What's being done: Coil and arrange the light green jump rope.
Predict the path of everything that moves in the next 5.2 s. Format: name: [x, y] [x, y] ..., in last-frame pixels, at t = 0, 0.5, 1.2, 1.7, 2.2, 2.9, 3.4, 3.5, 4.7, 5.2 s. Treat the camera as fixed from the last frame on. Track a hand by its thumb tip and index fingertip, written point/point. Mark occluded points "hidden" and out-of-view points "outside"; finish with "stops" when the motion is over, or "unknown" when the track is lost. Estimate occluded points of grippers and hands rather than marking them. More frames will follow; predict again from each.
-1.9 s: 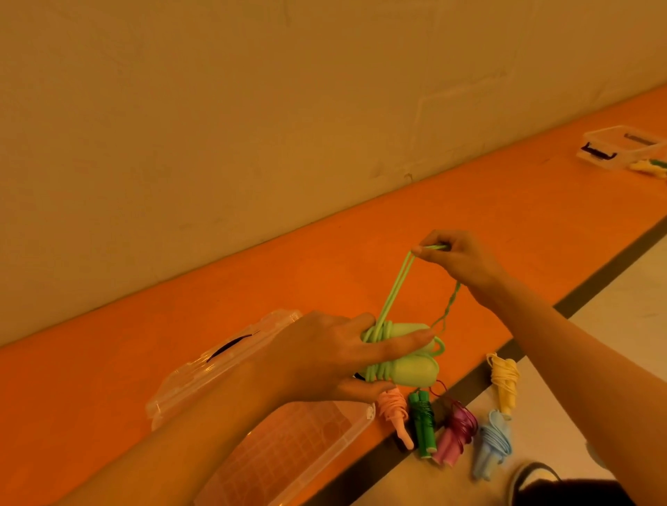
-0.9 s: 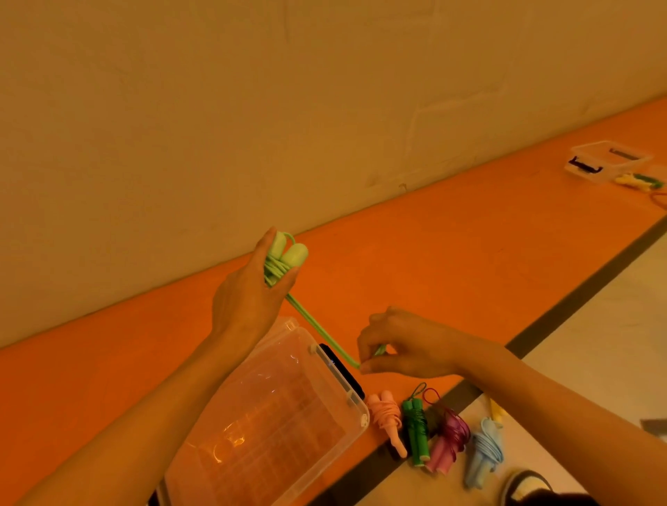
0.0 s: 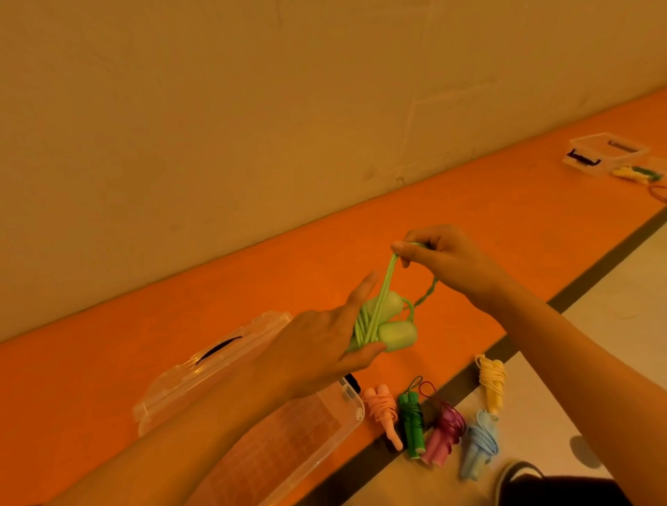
light green jump rope: [372, 324] [391, 371] [356, 345] [411, 398] [341, 318] [276, 274] [374, 348] [390, 361] [395, 400] [359, 362]
left hand: [388, 345]/[372, 267] [410, 397]/[435, 329] [363, 368]/[374, 303] [422, 430]/[438, 341] [359, 344]/[354, 270] [297, 271]/[275, 256] [395, 383]/[371, 312] [410, 383]/[393, 332] [404, 430]/[427, 352] [368, 386]/[388, 319]
right hand: [392, 243]/[405, 267] [355, 278]/[375, 300] [447, 251]/[442, 266] [412, 229]/[416, 239] [416, 266]/[416, 284] [359, 392]/[375, 390] [391, 314]/[398, 321] [372, 316]/[380, 325] [378, 255]/[374, 263] [393, 295]/[401, 309]

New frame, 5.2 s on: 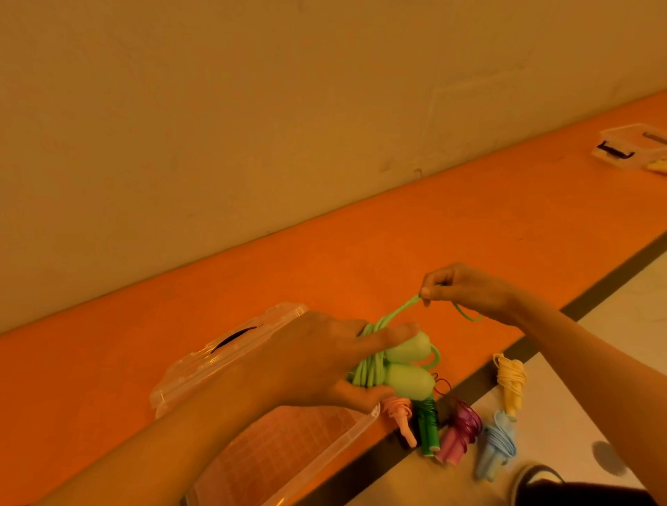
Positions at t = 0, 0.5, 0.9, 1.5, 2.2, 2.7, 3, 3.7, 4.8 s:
light green jump rope: [381, 361] [363, 327] [380, 336] [335, 275] [371, 334] [391, 331] [406, 355] [399, 356] [387, 345]
left hand: [393, 388]/[416, 318] [378, 350]/[400, 283] [394, 359]/[417, 287] [355, 274]/[341, 240] [387, 350]/[378, 301] [407, 348]/[382, 262] [429, 379]/[441, 307] [414, 387]/[436, 318] [402, 372]/[408, 295]
right hand: [417, 292]/[425, 306] [463, 271]/[453, 287] [463, 259]/[452, 274] [406, 344]/[409, 357] [379, 292]/[380, 299] [386, 272]/[395, 288] [380, 291]/[395, 309] [410, 295]/[415, 313] [434, 291]/[429, 298]

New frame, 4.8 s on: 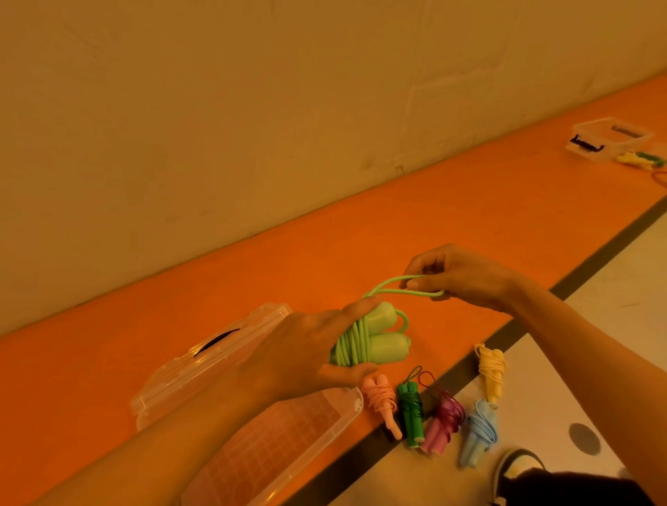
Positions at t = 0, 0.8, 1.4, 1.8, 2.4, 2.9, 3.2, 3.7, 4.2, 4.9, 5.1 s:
light green jump rope: [361, 339] [342, 311] [327, 291] [329, 293] [338, 300] [340, 302] [341, 301] [343, 304] [345, 307] stops
left hand: [374, 364]/[378, 289] [363, 335]/[358, 263] [350, 308]/[338, 249] [351, 310]/[339, 252] [357, 320]/[350, 262] [359, 322]/[346, 260] [361, 321]/[349, 258] [363, 327]/[352, 261] stops
right hand: [405, 284]/[402, 291] [396, 273]/[393, 270] [399, 281]/[397, 278] [387, 273]/[394, 267] [373, 267]/[369, 239] [374, 272]/[368, 249] [374, 274]/[375, 240] [378, 272]/[366, 261] [371, 292]/[370, 277] [371, 283]/[382, 253] [373, 283]/[393, 258]

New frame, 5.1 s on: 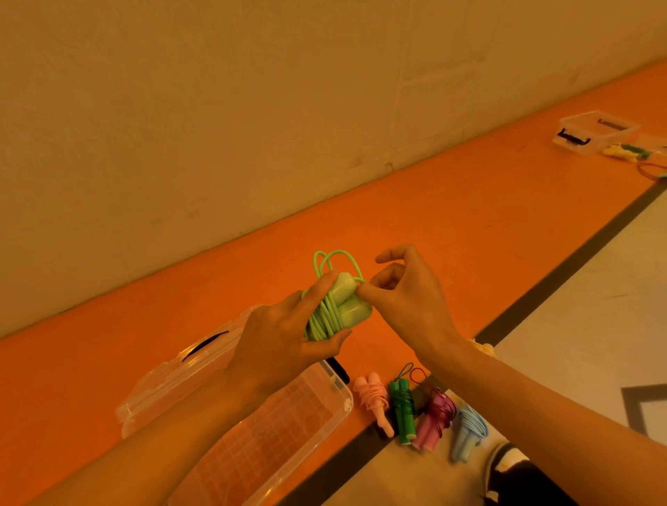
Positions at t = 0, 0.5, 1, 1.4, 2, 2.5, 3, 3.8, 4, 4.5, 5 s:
light green jump rope: [330, 309] [329, 306] [308, 286] [304, 284] [327, 300] [430, 334] [497, 367] [509, 373] [507, 379] [529, 364] [403, 311]
light blue jump rope: [470, 429] [470, 429] [470, 429] [470, 429] [470, 429] [470, 429] [470, 429] [470, 429] [534, 386] [552, 354] [319, 349]
left hand: [347, 330]/[333, 267] [348, 322]/[330, 258] [327, 298]/[306, 240] [324, 295]/[304, 240] [339, 302]/[325, 265] [428, 341]/[408, 294] [491, 376]/[484, 336] [497, 414]/[474, 383] [495, 429]/[473, 394] [494, 381]/[463, 342] [325, 338]/[293, 301]
right hand: [355, 283]/[375, 257] [359, 283]/[376, 240] [358, 281]/[361, 257] [387, 258]/[384, 252] [351, 312]/[358, 265] [434, 347]/[457, 302] [492, 368]/[511, 335] [503, 373]/[523, 353] [500, 378]/[520, 359] [519, 364]/[543, 342] [390, 323]/[412, 279]

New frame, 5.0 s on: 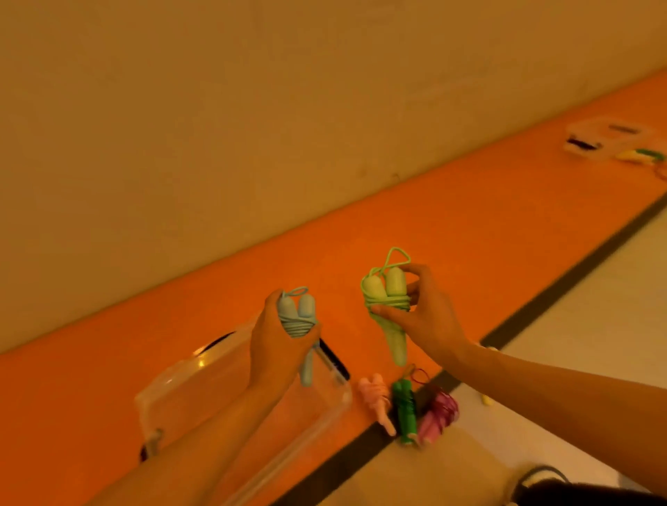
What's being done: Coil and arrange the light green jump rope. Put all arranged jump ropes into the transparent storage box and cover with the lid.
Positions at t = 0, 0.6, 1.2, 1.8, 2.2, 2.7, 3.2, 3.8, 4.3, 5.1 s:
light green jump rope: [388, 302] [240, 385] [245, 412] [245, 416] [242, 417] stops
light blue jump rope: [298, 323] [204, 421] [218, 424] [215, 425] [211, 441] stops
magenta jump rope: [440, 415] [440, 415] [440, 415] [440, 415] [440, 415] [440, 415] [440, 415] [447, 397] [400, 333] [226, 373]
yellow jump rope: [487, 398] [487, 398] [487, 398] [487, 398] [487, 398] [487, 398] [487, 398] [482, 356] [459, 313] [266, 346]
left hand: [317, 328]/[288, 293] [212, 422]/[177, 402] [229, 417]/[194, 411] [224, 416]/[201, 415] [251, 369]/[229, 365] [393, 333]/[370, 316] [465, 405]/[438, 375] [453, 414]/[439, 381] [413, 341]/[388, 313] [246, 370]/[205, 359]
right hand: [374, 311]/[396, 271] [219, 400]/[235, 361] [229, 418]/[245, 387] [236, 421]/[245, 396] [271, 363]/[284, 338] [429, 305]/[442, 290] [471, 357]/[494, 350] [473, 358]/[495, 350] [447, 322]/[475, 307] [258, 358]/[279, 329]

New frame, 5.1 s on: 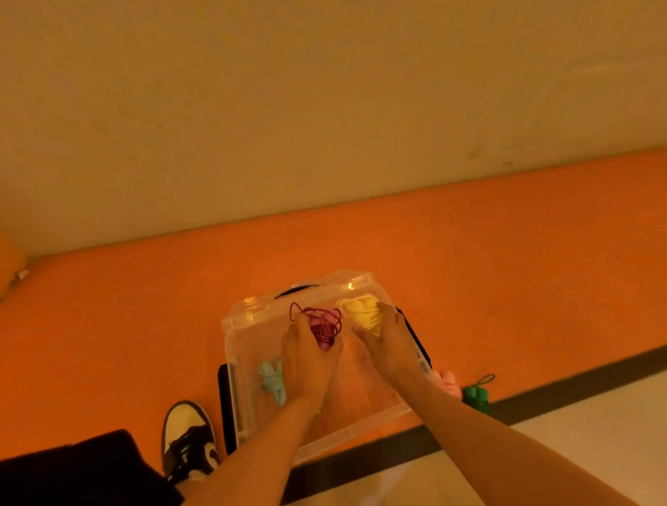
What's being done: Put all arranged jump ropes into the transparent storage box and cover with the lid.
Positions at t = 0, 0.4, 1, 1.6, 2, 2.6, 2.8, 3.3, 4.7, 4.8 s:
magenta jump rope: [323, 329] [341, 352] [340, 362] [340, 361] [347, 370] stops
yellow jump rope: [364, 313] [362, 334] [357, 342] [357, 344] [366, 354] stops
light pink jump rope: [446, 385] [446, 385] [446, 385] [446, 385] [446, 385] [446, 385] [446, 385] [446, 385] [462, 392] [477, 391]
dark green jump rope: [476, 399] [476, 399] [476, 399] [476, 399] [476, 399] [476, 399] [476, 399] [476, 399] [490, 407] [510, 403]
left hand: [343, 332]/[303, 308] [358, 355]/[328, 345] [352, 367]/[329, 353] [347, 367]/[333, 359] [353, 323]/[335, 320] [503, 310]/[465, 283] [542, 346]/[511, 312] [506, 399]/[480, 363] [476, 407]/[457, 378] [490, 407]/[472, 376]
right hand: [357, 323]/[379, 300] [357, 343]/[369, 330] [355, 358]/[368, 340] [364, 353]/[370, 337] [366, 325]/[384, 310] [505, 317]/[537, 287] [544, 349]/[576, 326] [516, 402]/[541, 384] [483, 396]/[494, 384] [503, 392]/[514, 379]

